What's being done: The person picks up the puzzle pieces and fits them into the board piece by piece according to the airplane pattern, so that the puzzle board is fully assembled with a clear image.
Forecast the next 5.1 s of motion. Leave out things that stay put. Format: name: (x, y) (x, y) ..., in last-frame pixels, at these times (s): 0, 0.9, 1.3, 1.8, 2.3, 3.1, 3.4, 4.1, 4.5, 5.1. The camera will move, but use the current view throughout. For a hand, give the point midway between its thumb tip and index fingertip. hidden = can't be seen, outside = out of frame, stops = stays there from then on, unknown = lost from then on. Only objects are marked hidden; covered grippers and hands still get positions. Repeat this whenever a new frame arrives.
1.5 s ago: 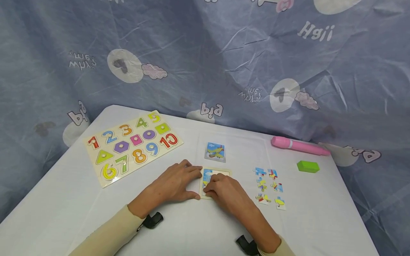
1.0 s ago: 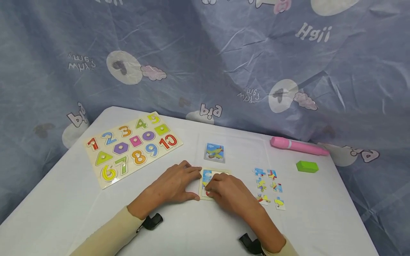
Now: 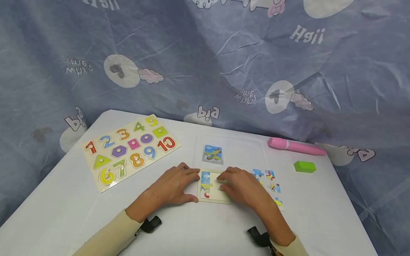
blue sky puzzle piece: (258, 174) (258, 174) (258, 174) (258, 171) (258, 173) (253, 171) (247, 173) (236, 176) (227, 179) (219, 178)
right hand: (225, 184) (242, 175) (250, 172) (259, 172) (263, 173) (258, 172) (253, 173) (240, 178) (233, 180) (225, 180)

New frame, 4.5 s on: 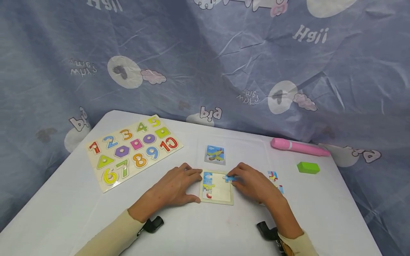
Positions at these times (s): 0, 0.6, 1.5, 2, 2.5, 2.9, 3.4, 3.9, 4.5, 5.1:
blue sky puzzle piece: (229, 179) (221, 179) (216, 178) stops
right hand: (235, 180) (227, 181) (222, 181) (224, 181) (234, 181) (241, 182) (251, 184) (260, 186) (266, 187) (266, 189)

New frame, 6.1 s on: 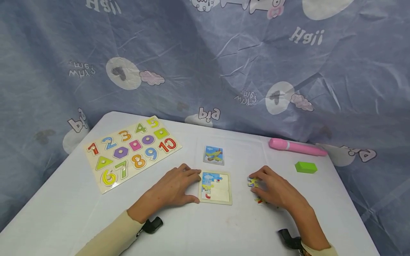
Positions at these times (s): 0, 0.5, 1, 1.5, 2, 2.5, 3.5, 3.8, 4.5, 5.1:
yellow airplane-body puzzle piece: (254, 183) (247, 182) (240, 182) (231, 181) (224, 182) (217, 186) stops
right hand: (256, 185) (250, 184) (244, 183) (235, 183) (227, 184) (222, 188) (219, 190) (219, 190) (219, 190) (227, 189)

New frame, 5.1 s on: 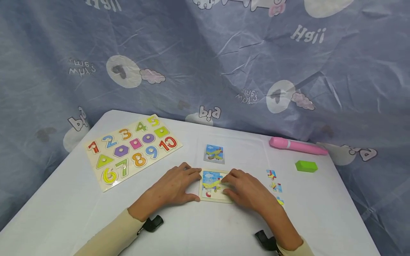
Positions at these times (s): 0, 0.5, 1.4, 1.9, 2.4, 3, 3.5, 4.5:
red, yellow and white puzzle piece: hidden hidden hidden (262, 199) (262, 199) (260, 198) (250, 196) (232, 195)
right hand: (228, 188) (237, 189) (255, 195) (264, 200) (268, 202) (266, 200) (256, 198) (237, 198)

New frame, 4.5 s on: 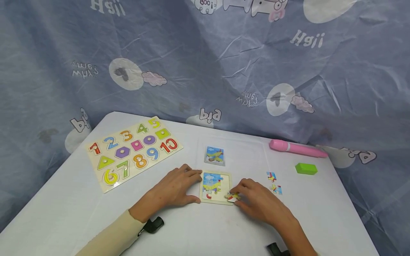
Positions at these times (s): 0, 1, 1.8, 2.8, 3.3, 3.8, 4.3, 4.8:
red, yellow and white puzzle piece: (233, 197) (217, 196) stops
right hand: (238, 200) (223, 200) (221, 199) (221, 199) (222, 199) (232, 192) (242, 186) (255, 184)

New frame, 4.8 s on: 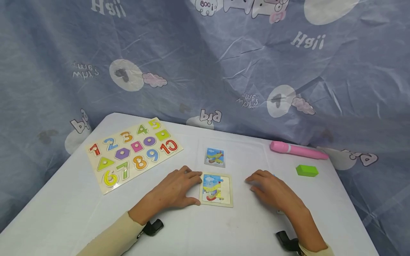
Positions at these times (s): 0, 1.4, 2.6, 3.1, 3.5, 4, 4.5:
blue puzzle piece with red marking: hidden (272, 178) (271, 177) (271, 177) (267, 178) (259, 180) (252, 181)
right hand: (255, 186) (276, 180) (275, 179) (274, 180) (270, 180) (263, 182) (257, 183)

